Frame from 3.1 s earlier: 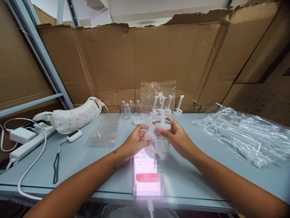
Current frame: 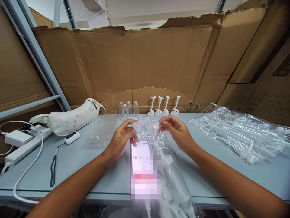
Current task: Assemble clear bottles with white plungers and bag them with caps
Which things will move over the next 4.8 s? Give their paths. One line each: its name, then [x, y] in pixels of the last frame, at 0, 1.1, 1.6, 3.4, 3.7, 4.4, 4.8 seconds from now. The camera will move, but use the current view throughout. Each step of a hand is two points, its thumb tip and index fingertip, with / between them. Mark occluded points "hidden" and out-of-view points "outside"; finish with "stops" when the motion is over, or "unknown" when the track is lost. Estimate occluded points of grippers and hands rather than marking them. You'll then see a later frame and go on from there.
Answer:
clear plastic bag of white parts: [169, 171] [167, 174] [168, 174] [219, 123] hidden hidden hidden
left hand: [136, 130]/[138, 125] [137, 137]/[147, 136] [133, 144]/[146, 141] [133, 132]/[138, 124] [133, 133]/[139, 126] unknown
right hand: [163, 122]/[161, 122] [158, 127]/[158, 126] [161, 125]/[157, 120] [204, 131]/[197, 127] unknown

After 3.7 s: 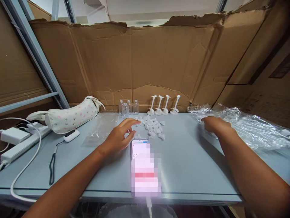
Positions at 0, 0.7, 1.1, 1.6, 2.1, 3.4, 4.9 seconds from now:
small clear bottle: [126, 110] [126, 110] [126, 106] [125, 116] [131, 132] [130, 133] [134, 134]
small white cap: hidden hidden hidden [142, 112] [145, 127] [146, 129] [149, 131]

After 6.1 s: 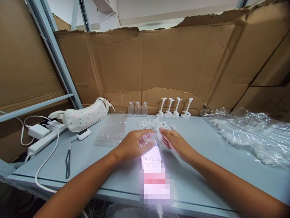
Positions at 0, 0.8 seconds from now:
small clear bottle: [147, 139] [152, 142]

